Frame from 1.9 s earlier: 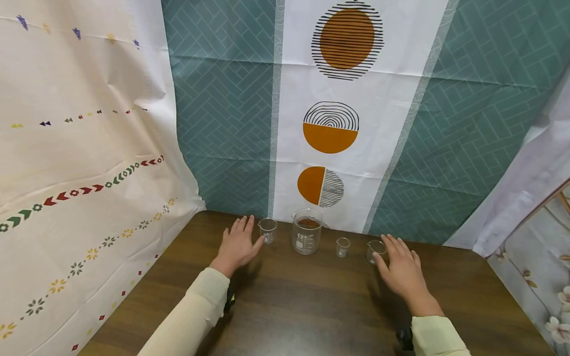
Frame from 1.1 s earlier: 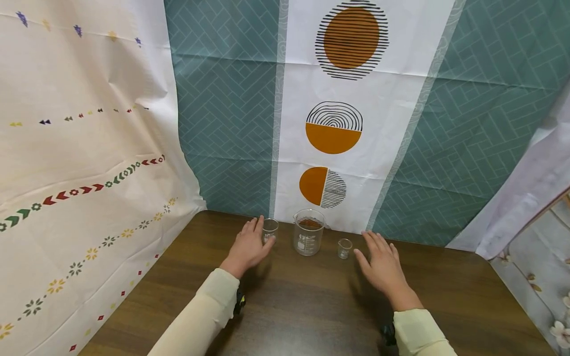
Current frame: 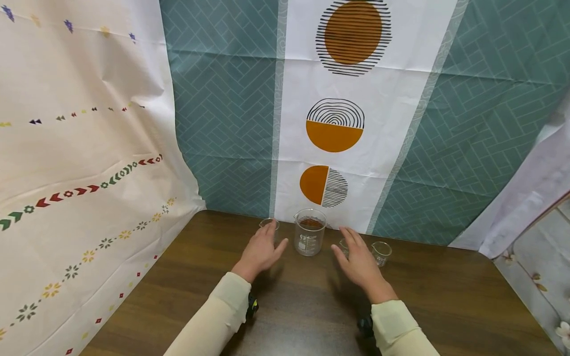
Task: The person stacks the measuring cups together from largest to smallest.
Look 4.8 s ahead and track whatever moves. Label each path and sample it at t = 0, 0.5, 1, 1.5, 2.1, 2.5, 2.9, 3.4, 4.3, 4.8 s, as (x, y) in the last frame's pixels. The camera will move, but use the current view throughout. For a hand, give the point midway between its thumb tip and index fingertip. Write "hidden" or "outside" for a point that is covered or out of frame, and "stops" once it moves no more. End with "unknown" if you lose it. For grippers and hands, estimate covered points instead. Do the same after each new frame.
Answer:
left hand: (278, 230) (281, 231) (289, 230) (295, 229) (298, 228) (301, 227) (302, 226) (304, 227) (302, 230) (300, 232)
right hand: (334, 236) (327, 234) (323, 231) (322, 229) (319, 230) (320, 229) (317, 228) (316, 228) (314, 230) (312, 233)

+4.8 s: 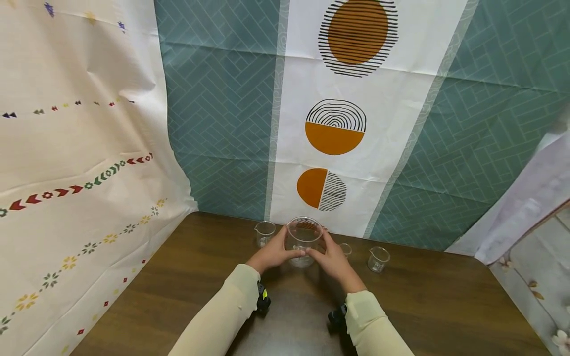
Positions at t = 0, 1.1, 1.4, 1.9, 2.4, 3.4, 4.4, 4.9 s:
large clear glass beaker: (303, 242) (298, 252) (296, 256) (292, 263) (288, 271) (286, 281) stops
left hand: (297, 237) (291, 247) (289, 252) (285, 258) (282, 266) (278, 279) (278, 275) (284, 273)
right hand: (310, 237) (305, 248) (303, 252) (298, 259) (295, 266) (291, 277) stops

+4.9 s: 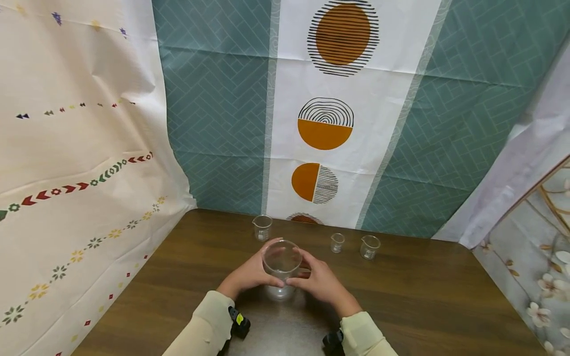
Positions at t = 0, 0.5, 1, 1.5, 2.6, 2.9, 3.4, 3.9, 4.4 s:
right hand: (287, 264) (287, 264) (286, 265) (288, 265) (291, 247) (291, 240) (286, 233) (282, 227) (277, 220)

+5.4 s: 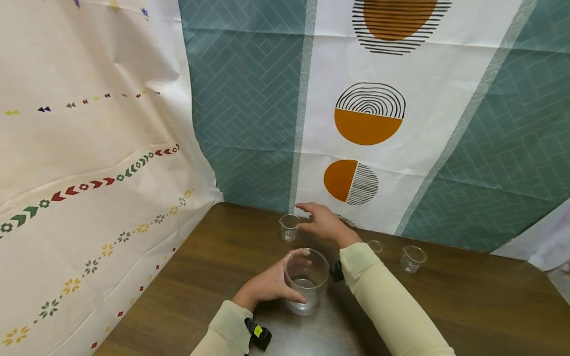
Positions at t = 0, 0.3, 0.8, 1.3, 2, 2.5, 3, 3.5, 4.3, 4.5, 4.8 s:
medium clear glass beaker: (289, 227) (289, 227) (289, 227) (289, 228) (292, 231) (295, 230) (299, 228) (306, 228) (315, 231) stops
right hand: (293, 216) (289, 218) (283, 220) (281, 221) (284, 226) (286, 225) (292, 223) (298, 223) (307, 225) stops

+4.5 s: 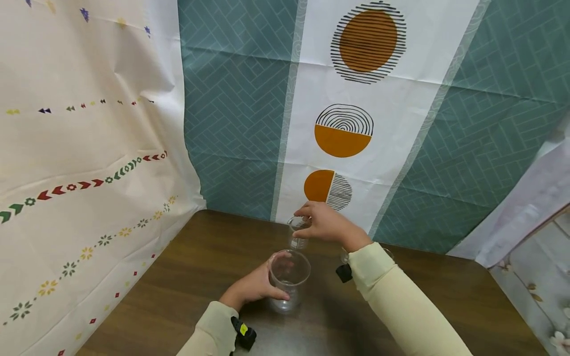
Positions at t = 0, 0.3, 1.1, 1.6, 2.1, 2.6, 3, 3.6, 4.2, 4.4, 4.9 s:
medium clear glass beaker: (298, 233) (299, 234) (293, 247) (287, 255) (285, 263) (284, 269) (283, 272) (283, 274) (283, 276) stops
right hand: (291, 227) (291, 228) (286, 244) (281, 252) (280, 262) (278, 267) (278, 270) (277, 272) (276, 275) (276, 276) (274, 280)

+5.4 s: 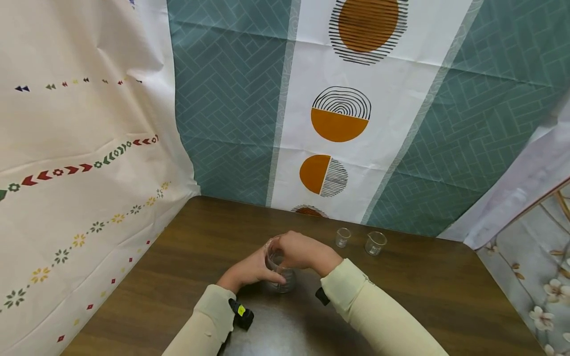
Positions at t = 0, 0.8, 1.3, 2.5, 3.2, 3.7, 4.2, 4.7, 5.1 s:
right hand: (271, 265) (271, 265) (271, 266) (273, 271) (273, 272) (275, 267) (284, 262) (287, 261) (294, 257)

